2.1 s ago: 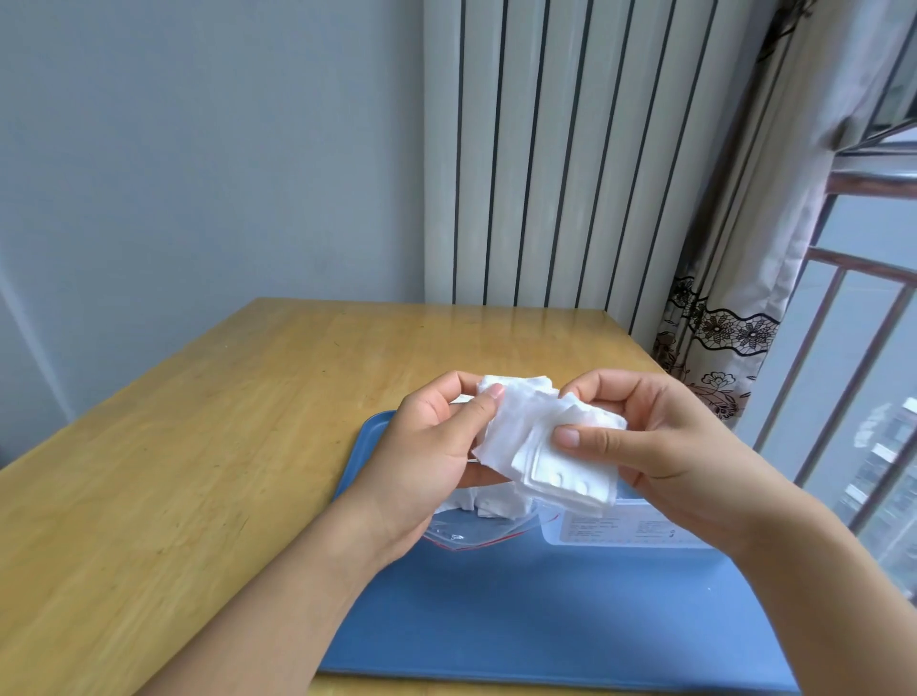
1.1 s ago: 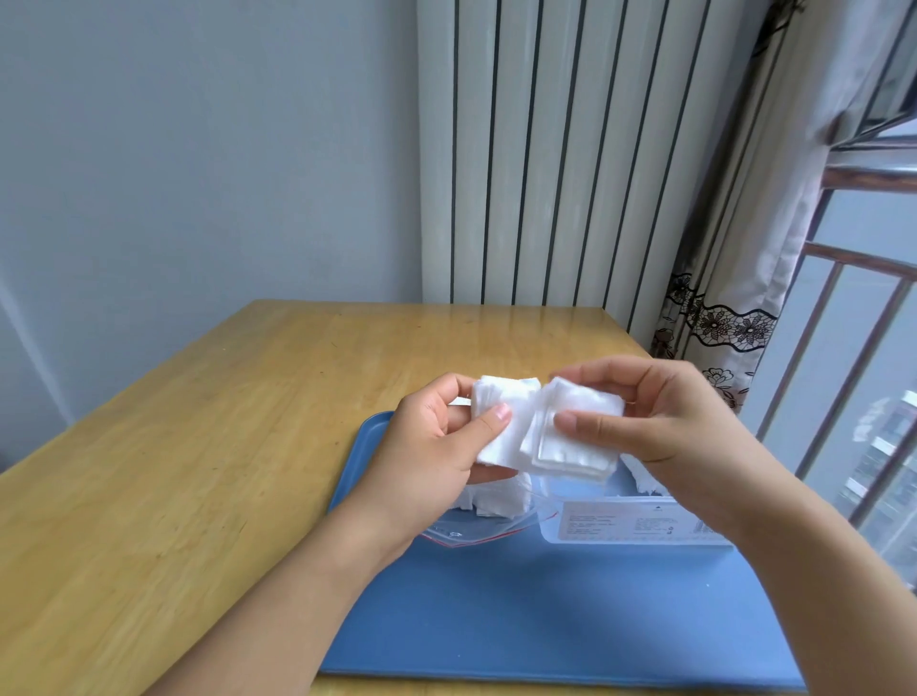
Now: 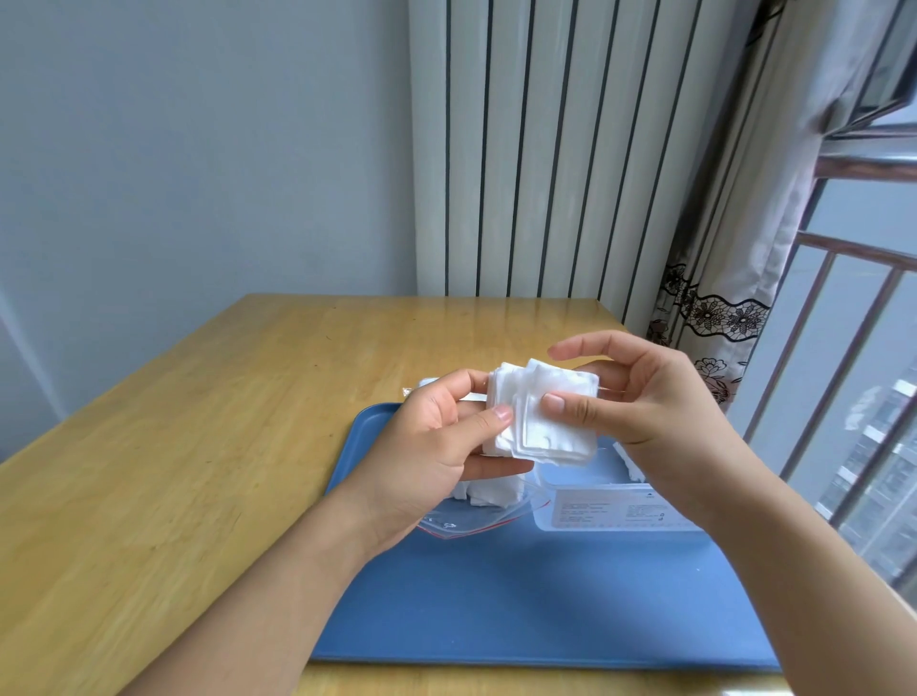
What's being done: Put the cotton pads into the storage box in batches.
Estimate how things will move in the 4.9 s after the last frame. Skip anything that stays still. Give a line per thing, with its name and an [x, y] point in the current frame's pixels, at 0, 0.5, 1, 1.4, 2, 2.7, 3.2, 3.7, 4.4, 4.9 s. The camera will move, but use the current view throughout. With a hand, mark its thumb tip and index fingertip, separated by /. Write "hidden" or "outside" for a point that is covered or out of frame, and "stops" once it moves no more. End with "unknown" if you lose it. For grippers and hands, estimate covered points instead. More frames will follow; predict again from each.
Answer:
stack of white cotton pads: [542, 412] [541, 400] [543, 390] [547, 389] [548, 398] [545, 386] [542, 399] [540, 389] stops
left hand: [507, 410]/[524, 396] [522, 443]/[524, 385] [508, 419]/[538, 384] [518, 418]/[548, 389] [526, 428]/[558, 406] [503, 409]/[542, 402] [509, 416]/[545, 396] [508, 390]/[547, 387] [524, 403]/[545, 380] [508, 402]/[541, 389]
right hand: [549, 414]/[551, 364] [557, 388]/[559, 382] [567, 368]/[547, 368] [565, 366]/[543, 367] [559, 377]/[542, 373] [578, 356]/[560, 354] [555, 385]/[554, 379] [544, 379]/[564, 370] [552, 366]/[566, 372] [572, 373]/[575, 372]

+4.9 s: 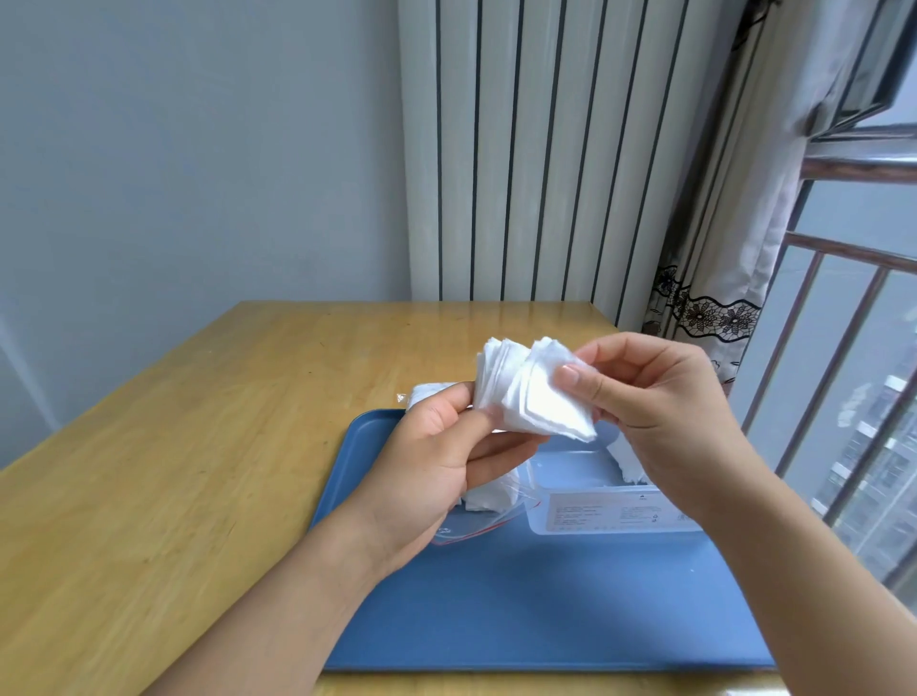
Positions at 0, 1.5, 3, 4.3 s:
stack of white cotton pads: [533, 389] [528, 402] [502, 370] [529, 394]
left hand: [501, 407]/[533, 393] [504, 417]/[533, 394] [473, 395]/[496, 388] [498, 391]/[535, 384]
right hand: [563, 378]/[566, 376] [541, 390]/[559, 363] [565, 367]/[570, 369] [561, 364]/[567, 354]

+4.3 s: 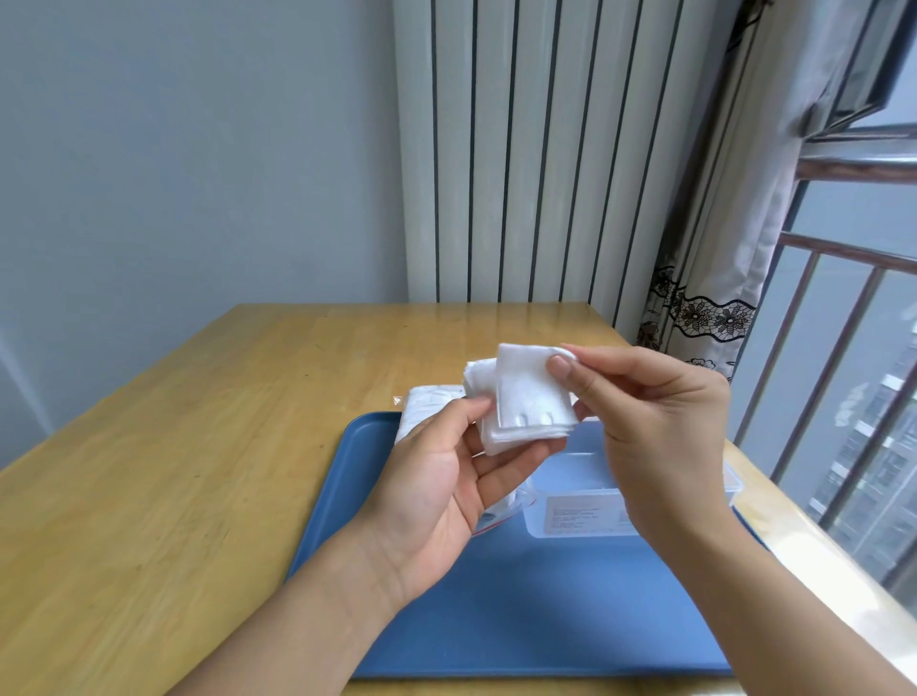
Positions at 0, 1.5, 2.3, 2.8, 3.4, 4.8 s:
stack of white cotton pads: [524, 396] [539, 428] [619, 448] hidden hidden hidden
clear zip bag of cotton pads: [428, 408] [428, 408] [428, 408] [428, 408] [454, 454] [462, 450]
left hand: [493, 393]/[530, 386] [544, 430]/[529, 406] [541, 518]/[568, 486] [538, 516]/[558, 492] [414, 446]/[441, 397] [454, 468]/[468, 400]
right hand: [556, 365]/[562, 355] [537, 417]/[553, 426] [628, 436]/[652, 424] [547, 434]/[615, 476] [484, 491]/[486, 486] [515, 472]/[493, 460]

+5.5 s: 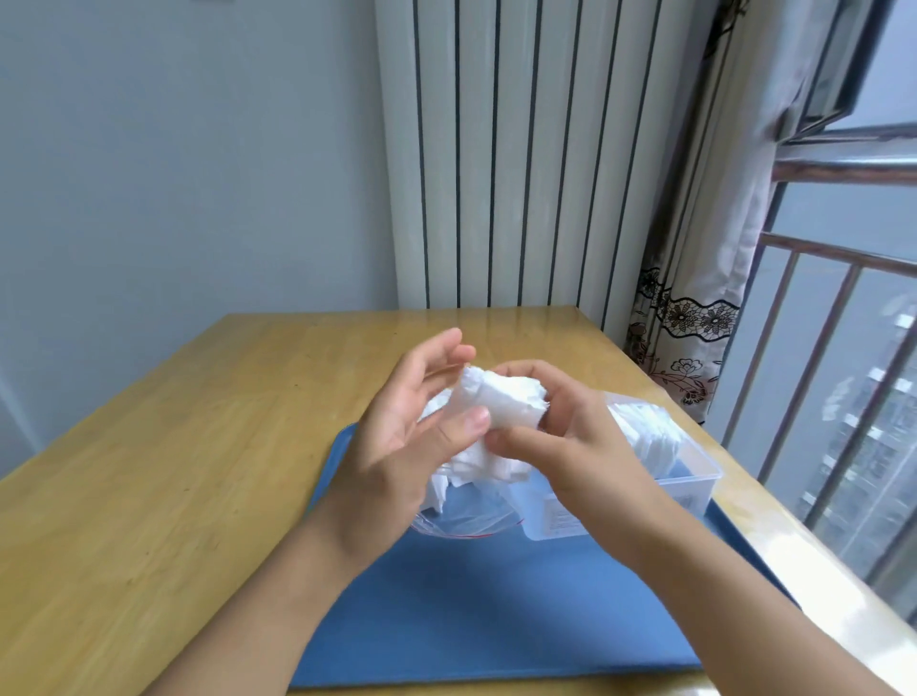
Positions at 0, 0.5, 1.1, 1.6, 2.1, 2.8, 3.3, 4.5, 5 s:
stack of white cotton pads: [494, 413] [488, 424] [489, 437] [510, 457] [510, 459] [510, 447] [514, 443] [520, 440] [513, 448]
left hand: [487, 427]/[469, 339] [512, 436]/[489, 369] [516, 458]/[527, 409] [488, 435]/[538, 411] [501, 474]/[536, 419] [482, 417]/[535, 403] [481, 425]/[523, 411] [496, 425]/[539, 406] [514, 456]/[535, 411]
right hand: [487, 436]/[479, 388] [469, 438]/[483, 340] [506, 392]/[503, 395] [506, 422]/[499, 422] [487, 433]/[482, 414] [498, 424]/[508, 420] [523, 407]/[522, 360] [510, 426]/[522, 374] [506, 397]/[512, 333]

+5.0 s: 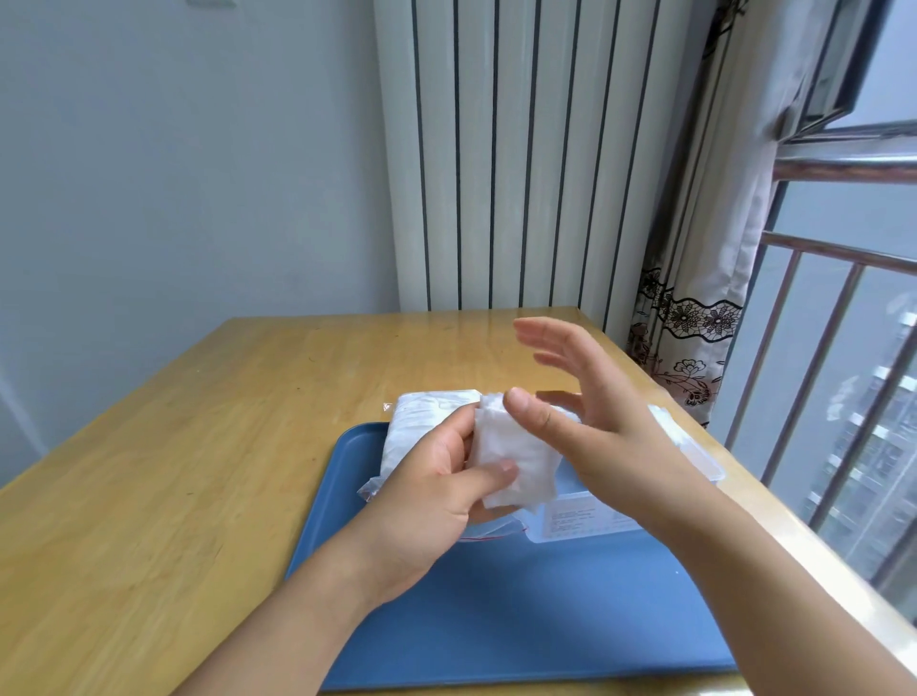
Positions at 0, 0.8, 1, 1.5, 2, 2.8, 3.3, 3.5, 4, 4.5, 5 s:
stack of white cotton pads: [514, 451] [556, 444] [571, 452] [566, 455] hidden hidden hidden hidden hidden hidden hidden
stack of white cotton pads: hidden hidden hidden hidden hidden hidden [453, 464] [481, 416] [486, 430] [471, 460] [477, 443]
clear zip bag of cotton pads: [417, 428] [417, 428] [417, 428] [417, 428] [442, 458] [446, 447] [422, 451] [412, 470] [414, 462] stops
left hand: [515, 459]/[536, 414] [545, 484]/[536, 429] [554, 529]/[548, 495] [517, 534]/[524, 422] [422, 440]/[451, 398] [433, 453]/[463, 405] [386, 449]/[416, 412] [396, 466]/[432, 402] [506, 423]/[457, 335] [502, 404]/[530, 422] [512, 466]/[456, 364]
right hand: [507, 400]/[511, 336] [554, 432]/[586, 435] [572, 439]/[606, 430] [540, 372]/[559, 416] [461, 489]/[478, 457] [445, 525]/[450, 477] [441, 499]/[456, 461] [478, 445]/[495, 407] [506, 430]/[473, 360] [414, 498]/[431, 362] [432, 522]/[449, 368]

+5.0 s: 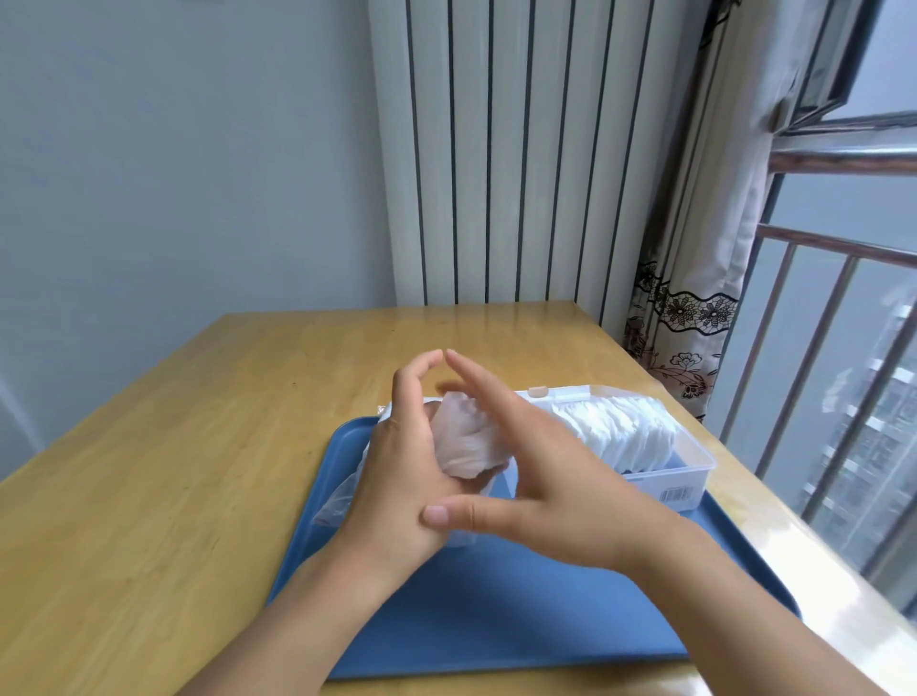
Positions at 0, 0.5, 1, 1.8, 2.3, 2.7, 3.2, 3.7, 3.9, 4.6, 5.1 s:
stack of white cotton pads: [468, 435] [572, 361] [546, 446] [537, 462] [542, 450] hidden hidden hidden hidden hidden hidden
clear zip bag of cotton pads: [358, 481] [358, 481] [358, 481] [358, 481] [358, 481] [358, 481] [358, 481] [418, 461] [426, 457] [422, 469] [417, 457]
left hand: [505, 457]/[448, 357] [544, 492]/[527, 420] [552, 534]/[560, 501] [537, 520]/[542, 495] [555, 522]/[541, 462] [572, 514]/[538, 467] [397, 528]/[409, 378] [408, 476]/[427, 413] [401, 448]/[396, 444] [434, 536]/[436, 413] [393, 470]/[409, 405]
right hand: [423, 513]/[441, 360] [566, 341]/[564, 358] [551, 449]/[590, 438] [533, 439]/[511, 454] [571, 389]/[577, 360] [520, 434]/[503, 432] [478, 495]/[457, 508] [454, 505]/[462, 522] [502, 522]/[465, 495] [495, 535]/[479, 499] [459, 497]/[454, 483]

